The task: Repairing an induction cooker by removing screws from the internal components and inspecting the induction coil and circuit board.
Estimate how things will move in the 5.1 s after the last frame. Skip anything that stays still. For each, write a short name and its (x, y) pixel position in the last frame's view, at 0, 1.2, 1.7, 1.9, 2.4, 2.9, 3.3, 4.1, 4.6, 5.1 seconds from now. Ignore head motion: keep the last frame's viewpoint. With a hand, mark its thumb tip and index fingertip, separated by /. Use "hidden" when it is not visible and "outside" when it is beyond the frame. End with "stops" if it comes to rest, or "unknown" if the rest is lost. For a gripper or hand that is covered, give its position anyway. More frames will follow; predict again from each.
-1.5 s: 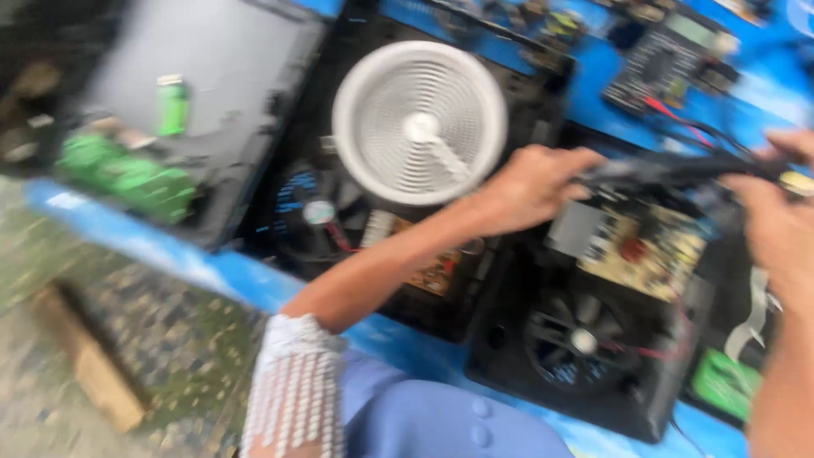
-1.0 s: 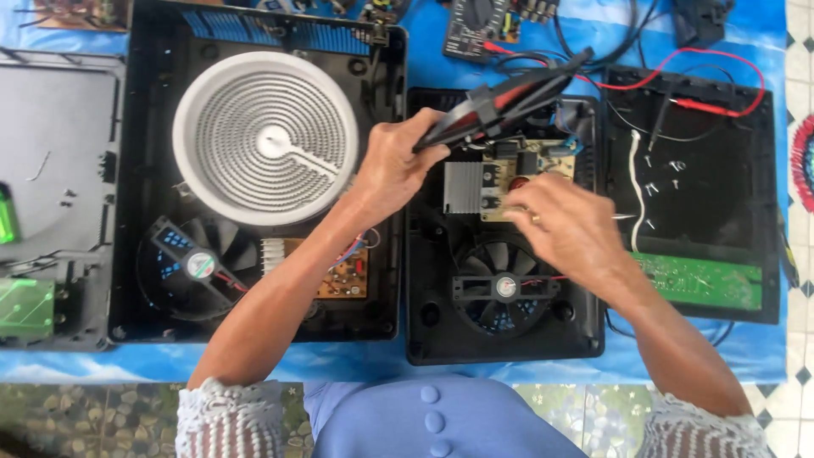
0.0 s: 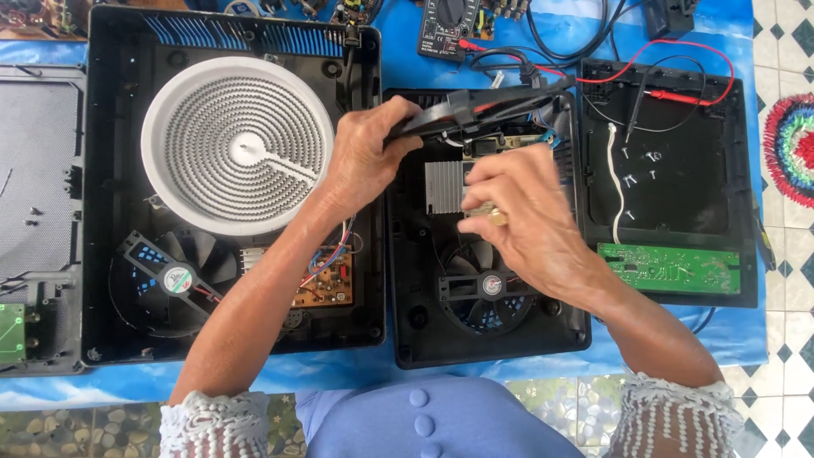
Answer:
red copper induction coil in black frame: (481, 109) (439, 89) stops
screwdriver with brass-capped handle: (506, 216) (477, 224) (500, 234) (491, 242) (483, 237) (477, 213) (477, 208) (462, 210) (461, 208) (465, 213)
beige circuit board with silver heatsink: (477, 176) (477, 176) (477, 176) (477, 176) (477, 176) (477, 176) (477, 176) (506, 182) stops
left hand: (420, 138)/(416, 124) (386, 119)/(383, 86) (378, 208)/(415, 193) (428, 333)/(428, 308) (414, 353)/(420, 317) (452, 251)/(451, 219) (455, 217)/(451, 206) (443, 212)/(434, 219) (445, 211)/(434, 218) (436, 219)/(431, 224)
right hand: (456, 224)/(463, 209) (447, 230)/(452, 220) (487, 249)/(498, 233) (485, 245)/(489, 238) (479, 238)/(481, 234) (467, 217)/(466, 203) (462, 212)/(487, 190) (450, 206)/(451, 195) (445, 209)/(450, 195) (450, 214)/(456, 201)

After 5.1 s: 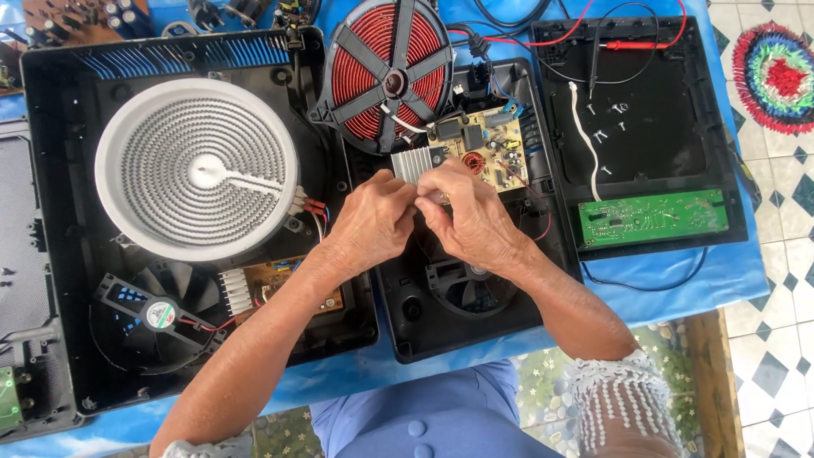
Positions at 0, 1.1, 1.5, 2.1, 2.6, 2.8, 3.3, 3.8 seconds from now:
red copper induction coil in black frame: (390, 75) (390, 75) (390, 75) (390, 75) (390, 75) (391, 76) (414, 66) (402, 73)
screwdriver with brass-capped handle: (432, 197) hidden hidden (454, 192) (465, 198) (465, 197) (466, 195) hidden
left hand: (410, 209)/(406, 215) (405, 207)/(400, 219) (406, 207)/(399, 218) (419, 214)/(422, 199) (344, 87)/(308, 52) (341, 63)/(318, 85) (386, 37)/(355, 67) (369, 56)/(343, 86)
right hand: (419, 200)/(421, 186) (418, 206)/(410, 193) (417, 205)/(413, 193) (439, 190)/(437, 180) (438, 188)/(431, 191) (420, 210)/(415, 179) (423, 206)/(413, 181) (422, 193)/(410, 196)

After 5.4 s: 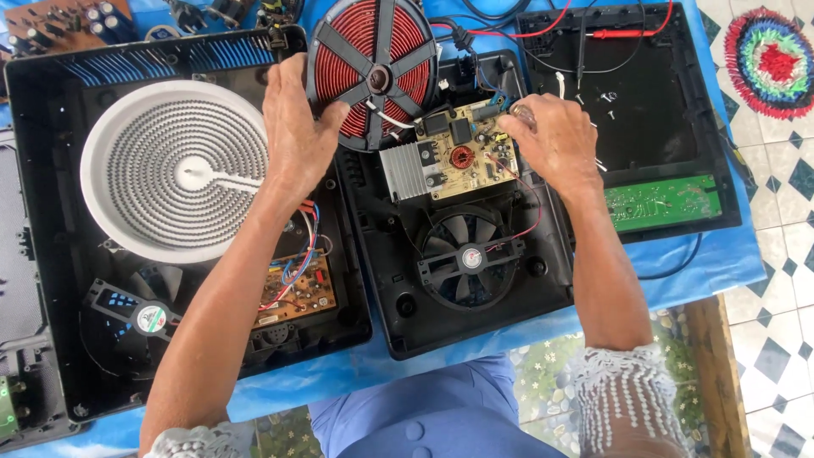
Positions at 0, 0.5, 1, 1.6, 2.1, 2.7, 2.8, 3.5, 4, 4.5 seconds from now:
screwdriver with brass-capped handle: (541, 127) (518, 116) (515, 112) (513, 112) (511, 113) (513, 114) (513, 114) (523, 118) (424, 197) (468, 163)
left hand: (338, 105)/(314, 67) (388, 195)/(393, 178) (393, 210)/(390, 162) (393, 211)/(392, 150) (392, 210)/(389, 150) (385, 199)/(391, 142) (387, 198)/(392, 140) (380, 189)/(382, 161) (378, 184)/(379, 176) (376, 183)/(380, 176)
right hand: (503, 119)/(516, 118) (488, 116)/(504, 91) (496, 116)/(508, 98) (499, 120)/(498, 88) (502, 122)/(500, 89) (503, 121)/(508, 90) (503, 122)/(509, 88) (500, 112)/(511, 89) (412, 189)/(408, 185) (439, 157)/(439, 170)

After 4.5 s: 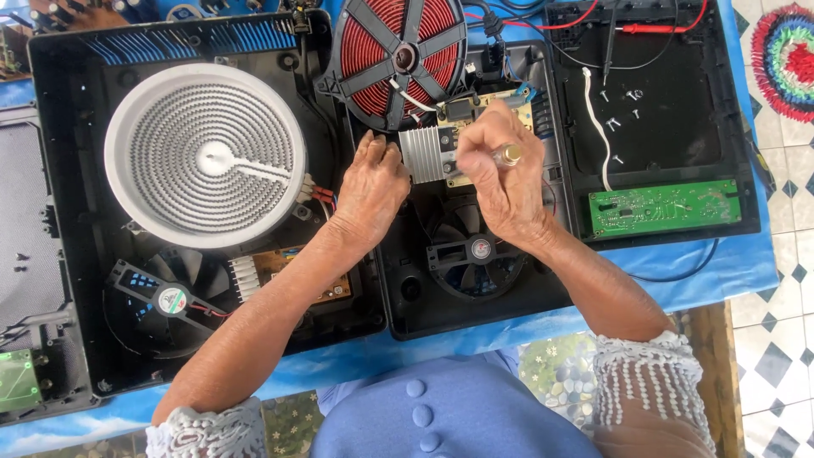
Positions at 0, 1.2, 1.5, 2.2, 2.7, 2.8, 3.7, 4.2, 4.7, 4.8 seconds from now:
red copper induction coil in black frame: (401, 53) (401, 53) (401, 53) (401, 53) (401, 53) (401, 53) (401, 53) (408, 47) (448, 30) (473, 19)
screwdriver with brass-capped handle: (496, 158) (446, 175) (457, 183) (453, 181) (477, 197) (479, 200) (558, 182) (584, 123) (551, 102) (561, 86)
beige circuit board with silver heatsink: (463, 141) (472, 132) (473, 136) (470, 134) (477, 136) (479, 135) (489, 134) stops
left hand: (392, 171)/(397, 164) (399, 168)/(398, 164) (397, 164)/(396, 160) (406, 184)/(402, 184) (418, 177)/(416, 179) (415, 180)/(412, 177) (408, 81)/(353, 42) (355, 19)/(338, 57) (403, 3)/(386, 35) (428, 5)/(408, 24)
right hand: (468, 151)/(464, 163) (412, 172)/(428, 187) (422, 179)/(428, 188) (434, 188)/(439, 177) (452, 195)/(459, 186) (452, 198)/(460, 190) (530, 174)/(543, 166) (583, 125)/(570, 118) (539, 109)/(544, 85) (533, 92)/(566, 46)

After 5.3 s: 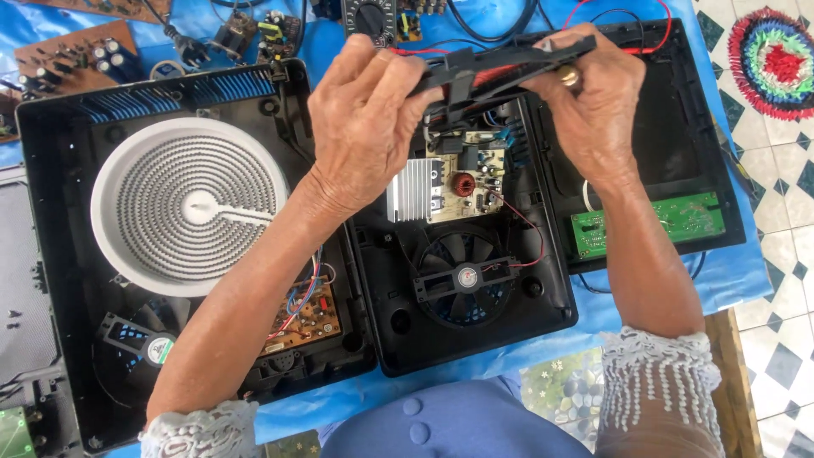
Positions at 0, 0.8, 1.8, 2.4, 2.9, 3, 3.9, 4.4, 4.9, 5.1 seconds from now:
red copper induction coil in black frame: (496, 73) (510, 77) (494, 88) (471, 109) (507, 119) (517, 125) (455, 110) stops
screwdriver with brass-capped handle: (568, 76) (611, 93) (603, 106) (583, 115) (530, 149) (524, 151) (533, 129) stops
left hand: (438, 101)/(413, 85) (366, 197)/(383, 198) (408, 188)/(381, 88) (435, 133)/(429, 107) (453, 159)/(445, 119) (460, 159)/(454, 120) (410, 147)/(400, 114) (416, 151)/(406, 119) (421, 139)/(413, 115) (426, 140)/(416, 114)
right hand: (516, 64)/(534, 56) (567, 51)/(571, 62) (561, 69)/(564, 73) (532, 88)/(537, 92) (502, 164)/(505, 137) (499, 165)/(493, 155) (512, 140)/(519, 135) (513, 142)/(518, 134) (512, 142)/(514, 137) (511, 148)/(511, 131)

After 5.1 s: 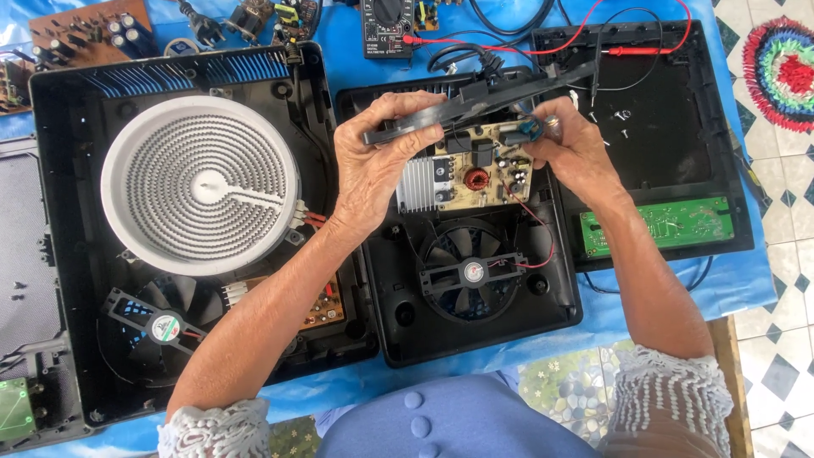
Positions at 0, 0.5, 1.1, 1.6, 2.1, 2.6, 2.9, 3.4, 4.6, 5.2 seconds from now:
red copper induction coil in black frame: (481, 102) (477, 100) (475, 102) (473, 99) (475, 91) (473, 93) (476, 94) (471, 85) (445, 85) (436, 84)
screwdriver with brass-capped handle: (547, 126) (545, 125) (541, 126) (532, 124) (537, 120) (536, 121) (534, 121) (533, 131) (532, 141) hidden
left hand: (447, 128)/(438, 101) (445, 123)/(435, 99) (448, 128)/(437, 108) (447, 120)/(436, 105) (438, 112)/(432, 97) (439, 111)/(434, 98) (441, 110)/(436, 101) (435, 94)/(434, 87) (407, 86)/(405, 87) (397, 91)/(399, 90)
right hand: (526, 143)/(527, 127) (522, 144)/(515, 120) (523, 145)/(515, 121) (523, 141)/(517, 117) (521, 145)/(517, 117) (526, 146)/(516, 118) (526, 146)/(516, 119) (533, 153)/(524, 123) (525, 151)/(514, 118) (429, 229)/(411, 171)

